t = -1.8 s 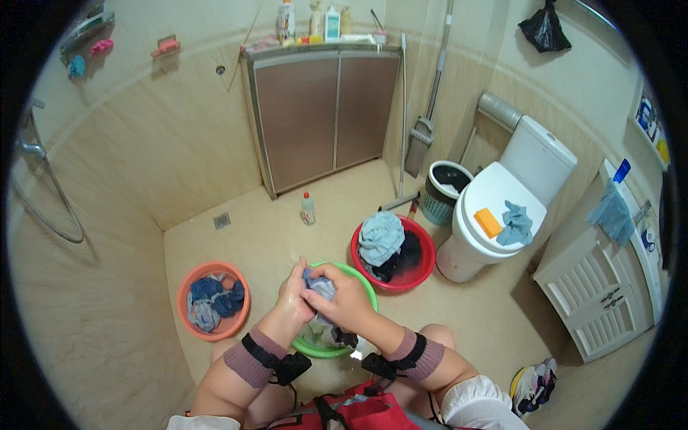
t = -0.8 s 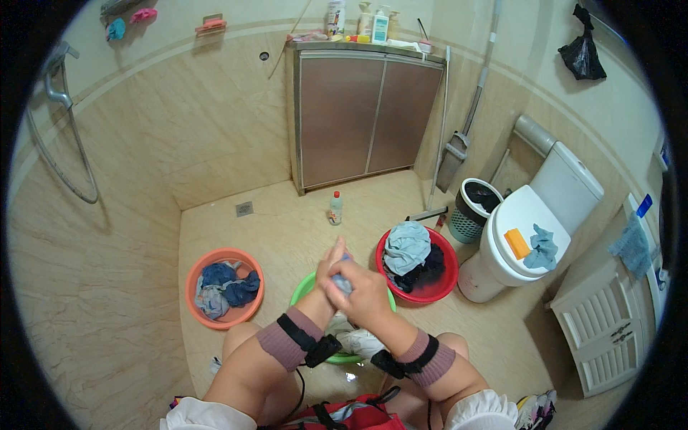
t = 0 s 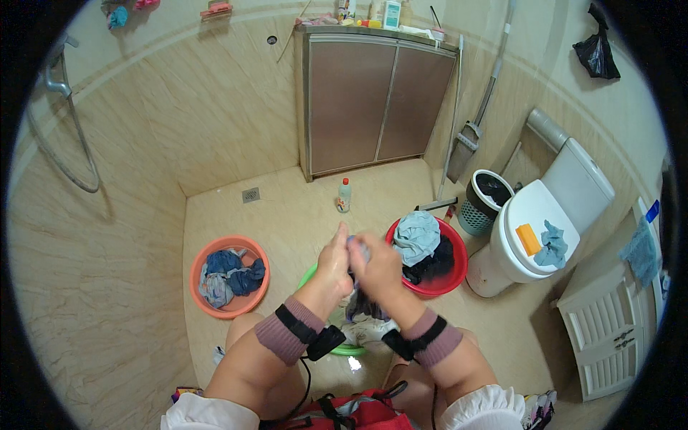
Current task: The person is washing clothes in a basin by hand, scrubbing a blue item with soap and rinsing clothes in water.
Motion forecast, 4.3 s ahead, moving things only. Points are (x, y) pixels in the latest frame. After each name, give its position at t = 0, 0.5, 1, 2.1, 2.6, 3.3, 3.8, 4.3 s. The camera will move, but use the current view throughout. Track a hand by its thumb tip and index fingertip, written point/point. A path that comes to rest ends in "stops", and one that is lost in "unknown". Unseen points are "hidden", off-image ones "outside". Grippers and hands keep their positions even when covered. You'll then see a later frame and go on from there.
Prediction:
blue and grey bunch of laundry: (358, 269) (353, 265) (349, 241) (367, 273) (353, 259) (368, 269) (352, 252) (357, 244)
left hand: (345, 224)/(361, 235) (340, 227)/(356, 238) (319, 210)/(338, 213) (354, 237)/(371, 244) (348, 228)/(359, 241) (362, 233)/(381, 240) (336, 216)/(360, 228) (333, 224)/(359, 235)
right hand: (350, 246)/(357, 242) (350, 243)/(359, 237) (363, 241)/(363, 231) (360, 249)/(369, 247) (346, 261)/(358, 249) (369, 237)/(377, 239) (357, 249)/(349, 242) (358, 254)/(366, 226)

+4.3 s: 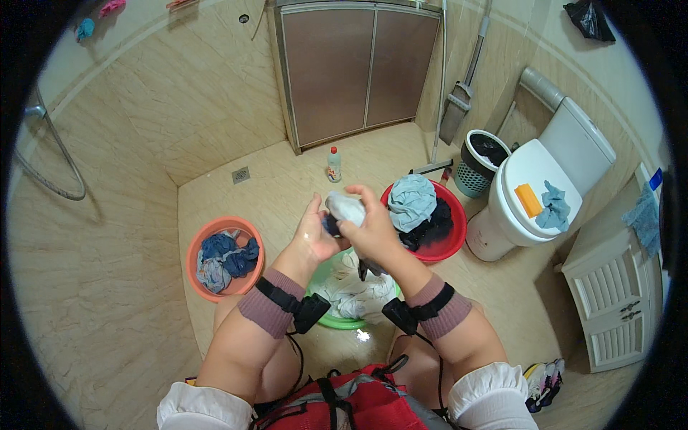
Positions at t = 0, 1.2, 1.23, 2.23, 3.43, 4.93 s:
blue and grey bunch of laundry: (344, 212) (346, 227) (348, 222) (332, 200) (337, 229) (334, 215)
left hand: (318, 194)/(346, 202) (322, 197)/(334, 208) (317, 194)/(331, 203) (307, 181)/(331, 183) (329, 205)/(338, 208) (318, 198)/(335, 208)
right hand: (344, 223)/(350, 192) (357, 199)/(357, 200) (359, 196)/(359, 197) (349, 220)/(345, 186) (335, 219)/(342, 217) (329, 219)/(338, 222)

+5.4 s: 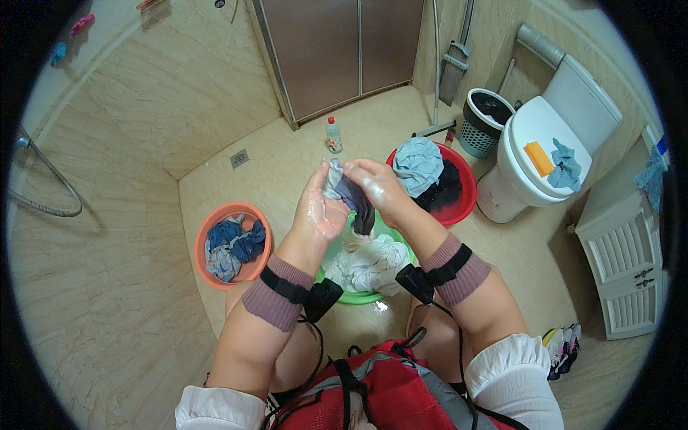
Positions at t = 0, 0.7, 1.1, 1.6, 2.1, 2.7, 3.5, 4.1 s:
blue and grey bunch of laundry: (349, 193) (333, 192) (351, 198) (343, 193) (329, 183) (332, 206) (348, 200) (331, 201)
left hand: (318, 161)/(339, 160) (311, 163)/(324, 168) (334, 174)/(341, 177) (327, 171)/(340, 176) (299, 156)/(319, 159) (318, 175)/(338, 178) (330, 170)/(346, 179) (316, 167)/(326, 172)
right hand: (348, 165)/(341, 172) (323, 206)/(331, 187) (336, 184)/(345, 182) (331, 192)/(339, 187) (360, 167)/(342, 198) (317, 205)/(332, 201) (345, 179)/(356, 180) (322, 206)/(336, 189)

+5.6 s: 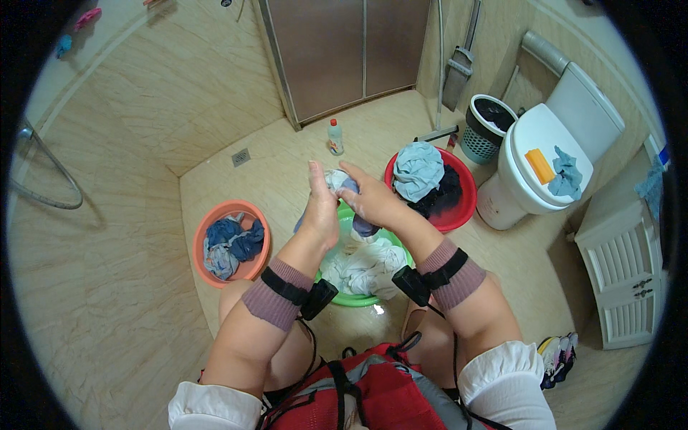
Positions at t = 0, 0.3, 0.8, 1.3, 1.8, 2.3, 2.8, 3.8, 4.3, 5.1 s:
blue and grey bunch of laundry: (344, 189) (332, 189) (336, 199) (342, 192) (340, 187) (331, 199) (344, 192) (330, 192) (332, 185) (344, 204)
left hand: (312, 163)/(330, 166) (296, 167)/(321, 171) (326, 176)/(341, 181) (320, 167)/(341, 172) (310, 160)/(331, 159) (316, 166)/(337, 174) (311, 166)/(332, 174) (306, 161)/(325, 167) (300, 155)/(310, 160) (321, 175)/(345, 185)
right hand: (341, 192)/(345, 164) (320, 224)/(324, 211) (321, 207)/(329, 201) (347, 177)/(354, 171) (339, 187)/(341, 171) (321, 222)/(329, 212) (343, 184)/(350, 181) (325, 225)/(323, 201) (356, 207)/(348, 173) (346, 177)/(351, 177)

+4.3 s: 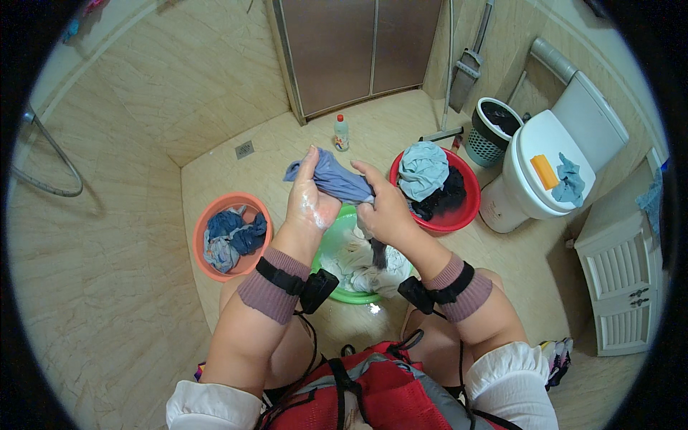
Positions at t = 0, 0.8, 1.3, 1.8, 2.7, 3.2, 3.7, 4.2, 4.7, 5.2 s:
blue and grey bunch of laundry: (340, 181) (350, 200) (344, 187) (364, 198) (364, 208) (340, 204) (354, 182) (356, 204) (345, 193) (361, 202)
left hand: (307, 148)/(318, 154) (328, 170)/(351, 181) (301, 156)/(336, 163) (328, 155)/(344, 160) (343, 174)/(364, 178) (326, 167)/(342, 177) (323, 158)/(338, 159) (336, 167)/(354, 180) (327, 168)/(342, 183) (340, 164)/(355, 178)
right hand: (363, 204)/(356, 169) (354, 173)/(359, 173) (351, 168)/(355, 164) (370, 172)/(365, 155) (350, 174)/(362, 183) (322, 206)/(339, 212) (369, 171)/(370, 182) (352, 175)/(361, 184) (335, 189)/(343, 197) (365, 159)/(366, 170)

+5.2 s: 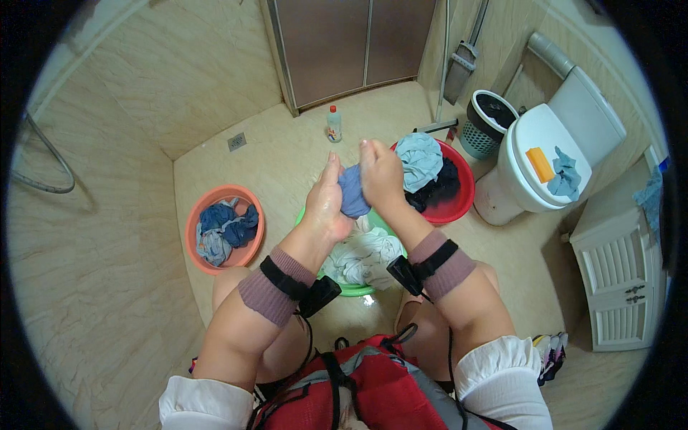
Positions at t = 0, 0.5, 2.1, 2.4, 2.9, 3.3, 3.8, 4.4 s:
blue and grey bunch of laundry: (353, 192) (327, 182) (339, 198) (337, 187) (351, 188) (335, 181) (338, 180) (294, 217)
left hand: (331, 154)/(347, 168) (307, 155)/(323, 158) (323, 158)/(341, 172) (321, 154)/(336, 175) (320, 154)/(336, 169) (312, 152)/(334, 159) (323, 159)/(340, 174) (324, 153)/(339, 170)
right hand: (357, 149)/(358, 159) (309, 196)/(324, 197) (332, 192)/(342, 193) (333, 188)/(344, 192) (360, 158)/(365, 166) (336, 179)/(353, 189) (340, 177)/(352, 189) (344, 173)/(357, 186)

